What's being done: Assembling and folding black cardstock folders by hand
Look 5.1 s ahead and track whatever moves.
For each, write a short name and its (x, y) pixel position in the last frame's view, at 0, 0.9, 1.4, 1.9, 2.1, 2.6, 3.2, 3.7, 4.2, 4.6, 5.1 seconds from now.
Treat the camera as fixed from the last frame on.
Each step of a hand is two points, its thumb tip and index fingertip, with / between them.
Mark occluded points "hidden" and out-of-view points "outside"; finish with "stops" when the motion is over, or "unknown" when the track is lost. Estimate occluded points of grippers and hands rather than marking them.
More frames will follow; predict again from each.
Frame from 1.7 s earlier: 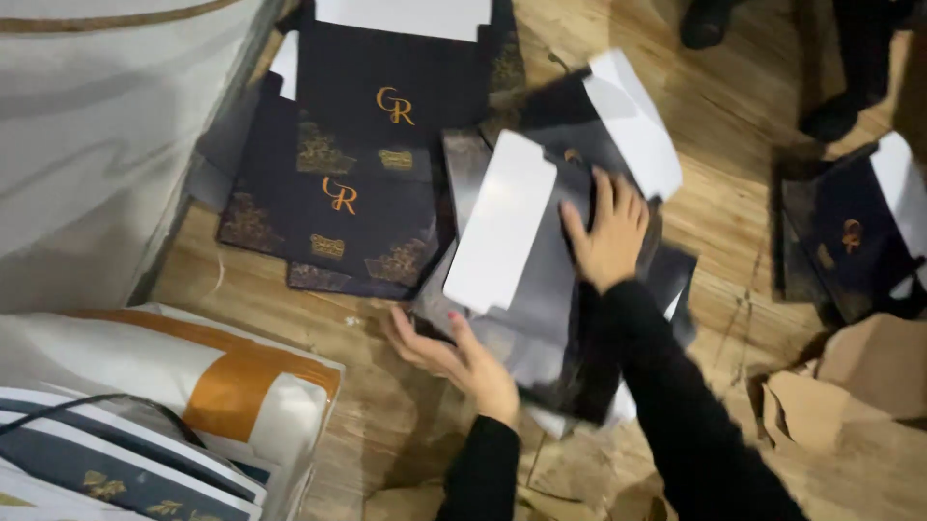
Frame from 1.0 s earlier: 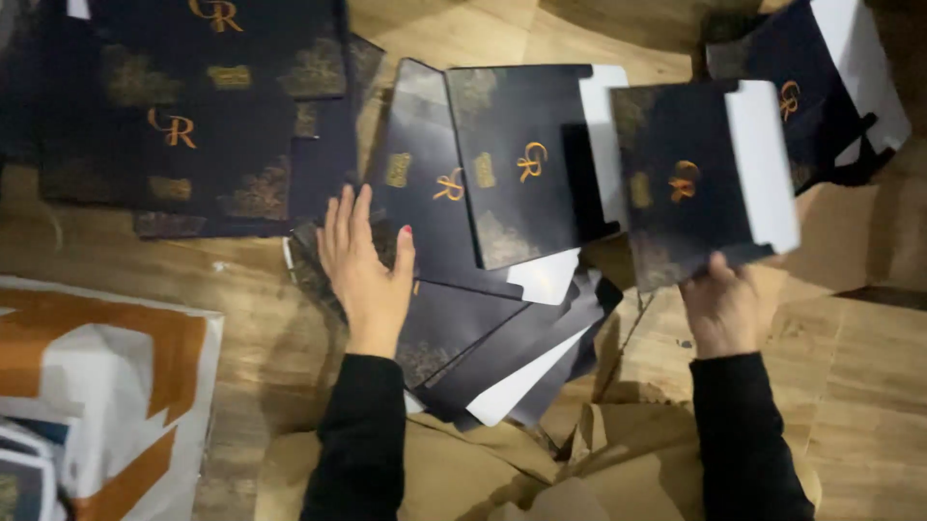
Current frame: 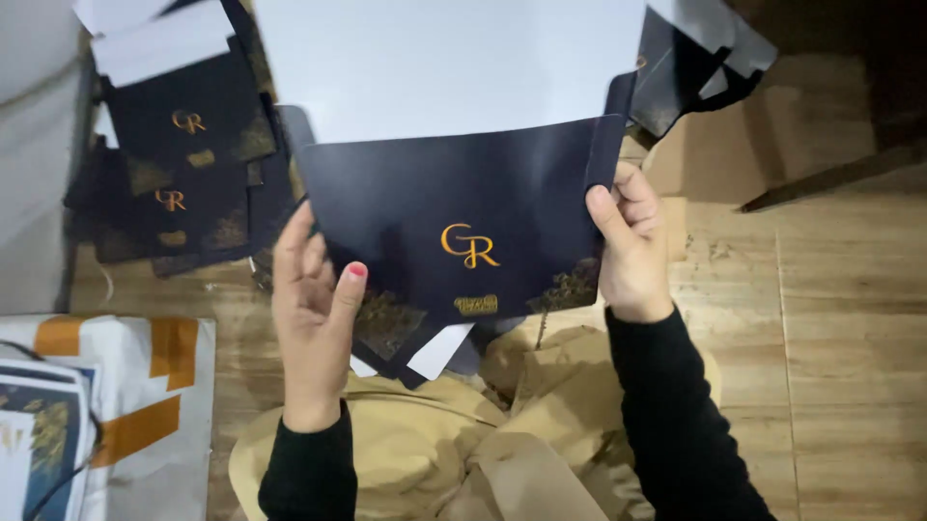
black cardstock folder with gold monogram and white flap: (461, 181) outside outside outside outside outside outside outside outside outside outside
left hand: (351, 262)/(297, 207) outside outside outside outside outside outside outside outside outside outside
right hand: (604, 188)/(599, 166) outside outside outside outside outside outside outside outside outside outside

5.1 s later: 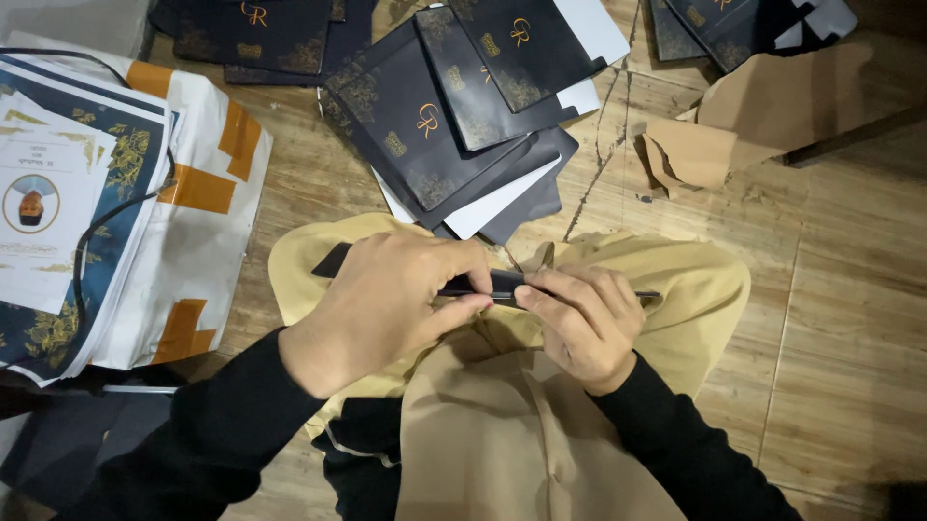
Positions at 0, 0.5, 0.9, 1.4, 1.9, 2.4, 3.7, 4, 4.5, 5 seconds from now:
black cardstock folder with gold monogram and white flap: (500, 285) (500, 282) (504, 291) (516, 286) (494, 280) (461, 280) (439, 290) (435, 287) (430, 281) (428, 266)
left hand: (489, 301)/(475, 296) (479, 272)/(468, 298) (484, 278)/(487, 289) (495, 281)/(490, 292) (496, 304)/(485, 298) (485, 313)/(472, 287) (472, 300)/(474, 300) (469, 293)/(468, 292) (459, 291)/(455, 289) (465, 302)/(457, 299)
right hand: (539, 294)/(525, 290) (549, 286)/(524, 284) (531, 290)/(527, 283) (570, 288)/(555, 294) (575, 275)/(568, 275) (574, 277)/(552, 281) (497, 304)/(496, 301) (496, 301)/(491, 289) (555, 292)/(549, 269) (530, 303)/(526, 279)

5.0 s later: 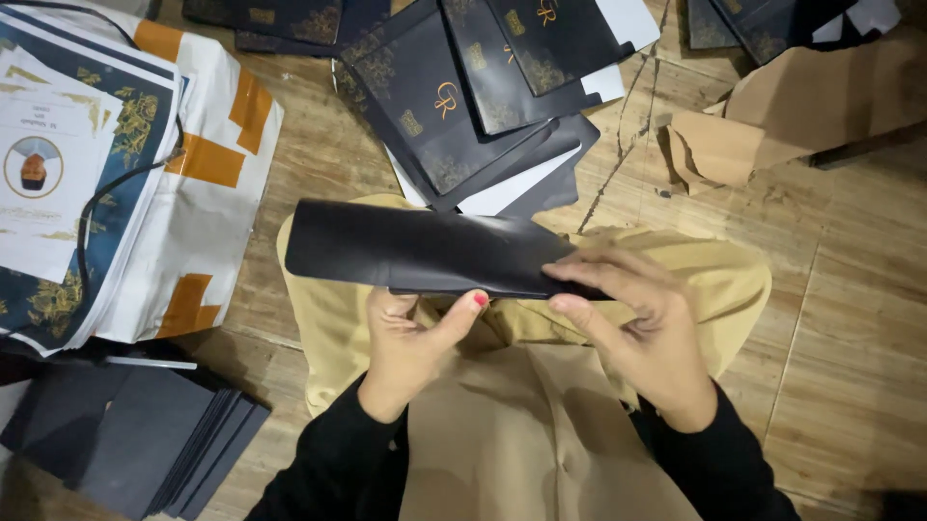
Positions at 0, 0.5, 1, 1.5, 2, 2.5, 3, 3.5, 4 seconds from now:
black cardstock folder with gold monogram and white flap: (446, 255) (434, 263) (427, 254) (431, 253) (443, 238) (451, 233) (450, 223) stops
left hand: (482, 293)/(474, 291) (488, 306)/(475, 281) (489, 293)/(478, 276) (493, 287)/(472, 257) (504, 269)/(488, 239) (500, 254)/(492, 245) (480, 244)/(484, 247) (478, 251)/(479, 244) (469, 238)/(475, 238)
right hand: (553, 299)/(548, 273) (529, 284)/(526, 274) (530, 274)/(529, 275) (538, 265)/(536, 265) (561, 242)/(556, 243) (535, 250)/(532, 247) (540, 243)/(524, 240) (530, 252)/(522, 247) (513, 259)/(516, 238)

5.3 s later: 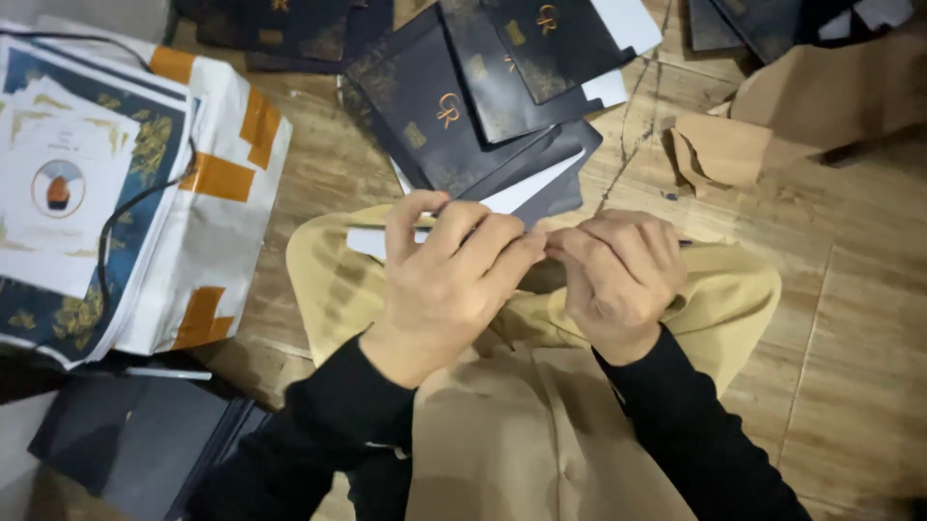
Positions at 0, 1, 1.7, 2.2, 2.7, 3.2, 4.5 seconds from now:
black cardstock folder with gold monogram and white flap: (485, 243) (455, 259) (457, 275) (429, 280) (422, 284) (421, 287) (516, 256)
left hand: (532, 219)/(531, 241) (551, 213)/(537, 238) (555, 227)/(532, 250) (555, 255)/(530, 261) (550, 245)/(523, 258) (549, 250)/(526, 260) (539, 259)/(533, 278)
right hand: (566, 237)/(556, 240) (584, 223)/(588, 220) (597, 232)/(611, 224) (575, 254)/(582, 235) (587, 240)/(600, 231) (585, 247)/(591, 240) (574, 278)/(577, 267)

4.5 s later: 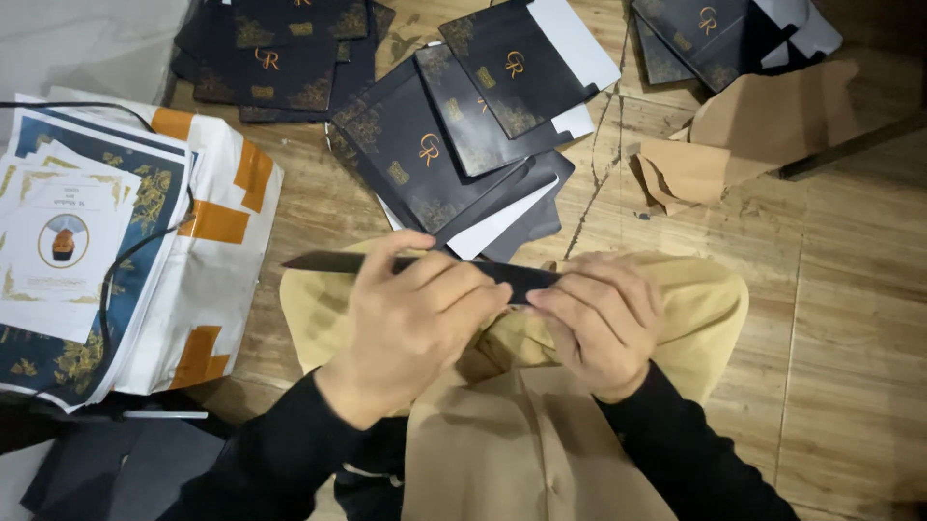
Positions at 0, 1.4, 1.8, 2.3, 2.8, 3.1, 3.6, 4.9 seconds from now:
black cardstock folder with gold monogram and white flap: (485, 278) (477, 262) (471, 290) (441, 278) (432, 289) (450, 286) (495, 282) (461, 284)
left hand: (502, 279)/(499, 297) (460, 305)/(425, 257) (471, 316)/(455, 321) (480, 326)/(472, 312) (478, 325)/(471, 307) (469, 313)/(431, 278) (506, 289)/(491, 291) (489, 261)/(484, 289)
right hand: (540, 296)/(543, 286) (548, 289)/(540, 306) (531, 305)/(526, 314) (493, 317)/(488, 296) (487, 312)/(485, 309) (503, 295)/(499, 294) (509, 290)/(514, 289) (514, 284)/(518, 284)

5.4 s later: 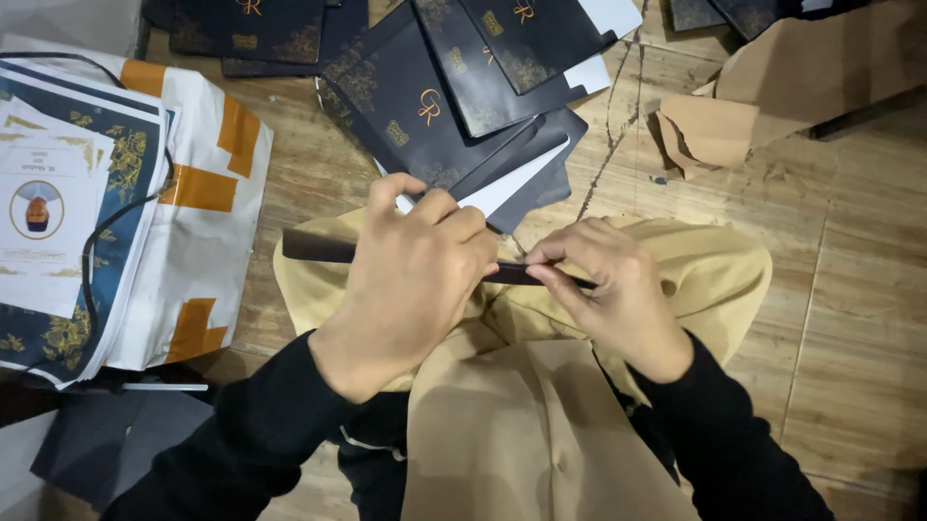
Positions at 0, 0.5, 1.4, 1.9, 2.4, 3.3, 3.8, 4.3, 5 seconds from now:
black cardstock folder with gold monogram and white flap: (449, 263) (416, 254) (391, 253) (393, 255) (390, 267) (380, 274) (379, 271) (383, 276) (457, 236)
left hand: (495, 248)/(474, 269) (496, 237)/(483, 257) (497, 244)/(482, 264) (502, 249)/(492, 274) (514, 256)/(502, 274) (518, 258)/(500, 273) (520, 256)/(506, 273) (540, 256)/(513, 262) (411, 246)/(379, 223)
right hand: (527, 268)/(533, 265) (553, 271)/(546, 247) (601, 226)/(583, 210) (549, 274)/(542, 257) (564, 251)/(559, 266) (553, 270)/(553, 263) (554, 260)/(553, 266) (549, 275)/(556, 242) (580, 242)/(590, 227)

